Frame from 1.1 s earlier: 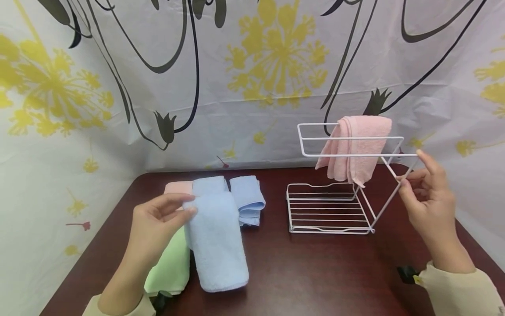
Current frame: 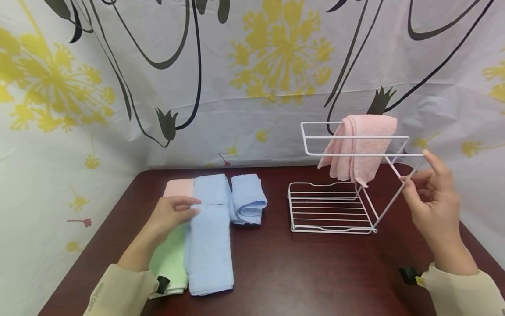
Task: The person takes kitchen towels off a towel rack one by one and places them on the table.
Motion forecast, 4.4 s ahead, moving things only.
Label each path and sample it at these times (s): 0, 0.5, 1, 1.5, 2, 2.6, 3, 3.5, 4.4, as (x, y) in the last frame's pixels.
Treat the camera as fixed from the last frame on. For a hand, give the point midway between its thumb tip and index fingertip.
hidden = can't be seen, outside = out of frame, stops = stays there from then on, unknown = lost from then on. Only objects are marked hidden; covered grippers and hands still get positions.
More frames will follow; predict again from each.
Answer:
left hand: (204, 207) (207, 211) (209, 213) (205, 200) (223, 172) (269, 148) (293, 137) (329, 121) (365, 117)

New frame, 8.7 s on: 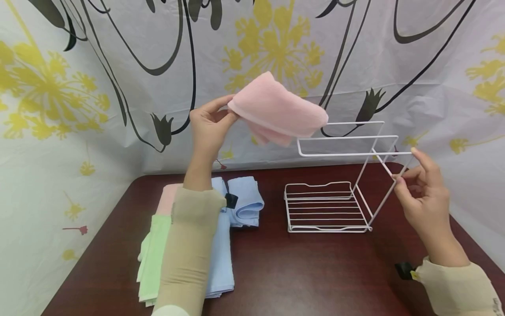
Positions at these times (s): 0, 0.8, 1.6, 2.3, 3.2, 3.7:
pink folded towel: (276, 110) (239, 151) (246, 207) (259, 245) (252, 245) (252, 248)
left hand: (244, 103) (215, 123) (228, 174) (243, 210) (235, 216) (237, 219)

